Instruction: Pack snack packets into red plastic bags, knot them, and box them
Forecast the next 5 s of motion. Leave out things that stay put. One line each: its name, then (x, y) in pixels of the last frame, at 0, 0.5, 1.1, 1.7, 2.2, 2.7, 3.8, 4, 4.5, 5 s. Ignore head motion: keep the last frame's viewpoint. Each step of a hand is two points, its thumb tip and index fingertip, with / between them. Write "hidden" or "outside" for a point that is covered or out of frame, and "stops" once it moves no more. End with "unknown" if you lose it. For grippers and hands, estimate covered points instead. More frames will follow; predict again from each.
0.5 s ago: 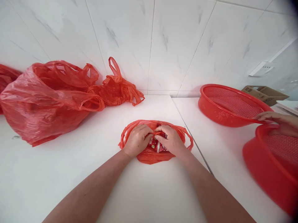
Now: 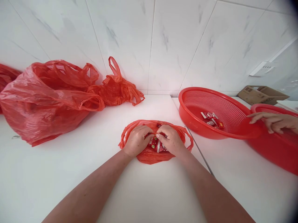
small red plastic bag: (156, 144) (156, 144) (156, 144) (171, 152) (170, 162) (153, 143) (153, 140) (153, 142) (153, 143) (156, 145)
left hand: (151, 135)/(153, 137) (146, 130)/(151, 127) (127, 140)/(117, 126) (97, 90)/(93, 83) (83, 98)/(59, 57) (134, 144)/(138, 122) (140, 119)/(140, 125) (141, 118)/(142, 126) (153, 124)/(153, 124) (155, 125)/(152, 117)
right hand: (158, 134)/(158, 138) (168, 125)/(168, 131) (193, 146)/(199, 134) (250, 97)/(242, 99) (256, 117)/(255, 104) (173, 130)/(182, 107) (160, 117)/(160, 118) (164, 112)/(157, 125) (153, 122)/(148, 121) unknown

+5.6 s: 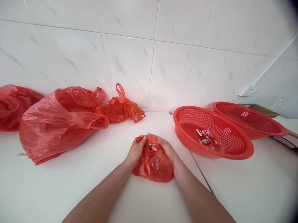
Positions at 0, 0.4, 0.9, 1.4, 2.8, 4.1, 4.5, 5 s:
small red plastic bag: (153, 161) (153, 162) (160, 163) (166, 162) (186, 155) hidden (10, 194) (10, 194)
left hand: (148, 136)/(152, 139) (146, 137)/(150, 136) (157, 149)/(159, 143) (145, 149)/(150, 147) (150, 148)/(149, 143) unknown
right hand: (159, 136)/(150, 137) (150, 144)/(150, 139) (154, 144)/(154, 146) (159, 141)/(154, 137) (157, 138)/(157, 145) (158, 140)/(157, 144) (153, 142)/(152, 145) (147, 146)/(144, 142)

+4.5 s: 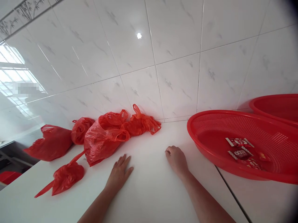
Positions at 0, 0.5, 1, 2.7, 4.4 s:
small red plastic bag: hidden (136, 126) (146, 137) (161, 149) (158, 146)
bunch of crumpled red bags: (142, 124) (142, 124) (155, 123) (152, 123) (152, 123)
left hand: (131, 167)/(130, 157) (144, 136)/(140, 128) (152, 149)/(151, 153) (149, 141)/(141, 130) (151, 142)/(152, 141)
right hand: (168, 152)/(166, 156) (162, 157)/(160, 152) (161, 151)/(164, 140) (177, 145)/(177, 143) (166, 147)/(166, 147)

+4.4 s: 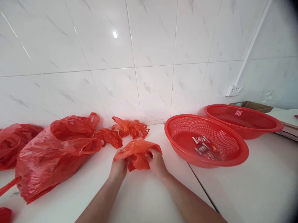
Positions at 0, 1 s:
small red plastic bag: (138, 154) (131, 183)
left hand: (130, 150)/(131, 149) (119, 171)/(121, 172)
right hand: (147, 153)/(146, 154) (152, 159)/(152, 149)

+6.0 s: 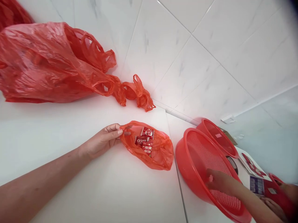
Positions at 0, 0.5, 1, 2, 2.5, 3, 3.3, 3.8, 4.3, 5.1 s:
small red plastic bag: (148, 146) (146, 144) (147, 145) (145, 146) (141, 135) (144, 139) (150, 137) stops
small orange-red snack packet: hidden hidden hidden (159, 146) (152, 137) stops
left hand: (123, 131)/(121, 134) (124, 132)/(123, 133) (125, 132)/(122, 134) (124, 133)/(122, 136) (118, 123)/(115, 127) (121, 129)/(118, 132) (120, 120)/(115, 118) (149, 131)/(153, 136) (147, 130)/(150, 127) (150, 125)/(150, 126)

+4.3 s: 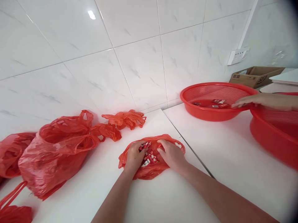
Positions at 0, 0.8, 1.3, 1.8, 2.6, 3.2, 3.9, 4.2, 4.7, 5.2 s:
bunch of red snack packets: (149, 155) (146, 157) (149, 154) (152, 151) (157, 150) (156, 149) (152, 151) (152, 151) (155, 152) (153, 155)
left hand: (145, 149)/(147, 143) (142, 145)/(145, 144) (144, 147)/(146, 142) (142, 152)/(146, 144) (150, 156)/(154, 147) (151, 154)/(153, 147) (144, 164)/(148, 157) (145, 166)/(149, 158) (145, 164)/(148, 158) (145, 164)/(148, 163)
right hand: (161, 149)/(158, 144) (150, 165)/(147, 153) (157, 158)/(155, 151) (161, 150)/(161, 148) (166, 147)/(159, 140) (167, 143)/(164, 143) (158, 151)/(162, 149) (159, 151)/(161, 151) (165, 145)/(162, 144) (166, 148)/(167, 148)

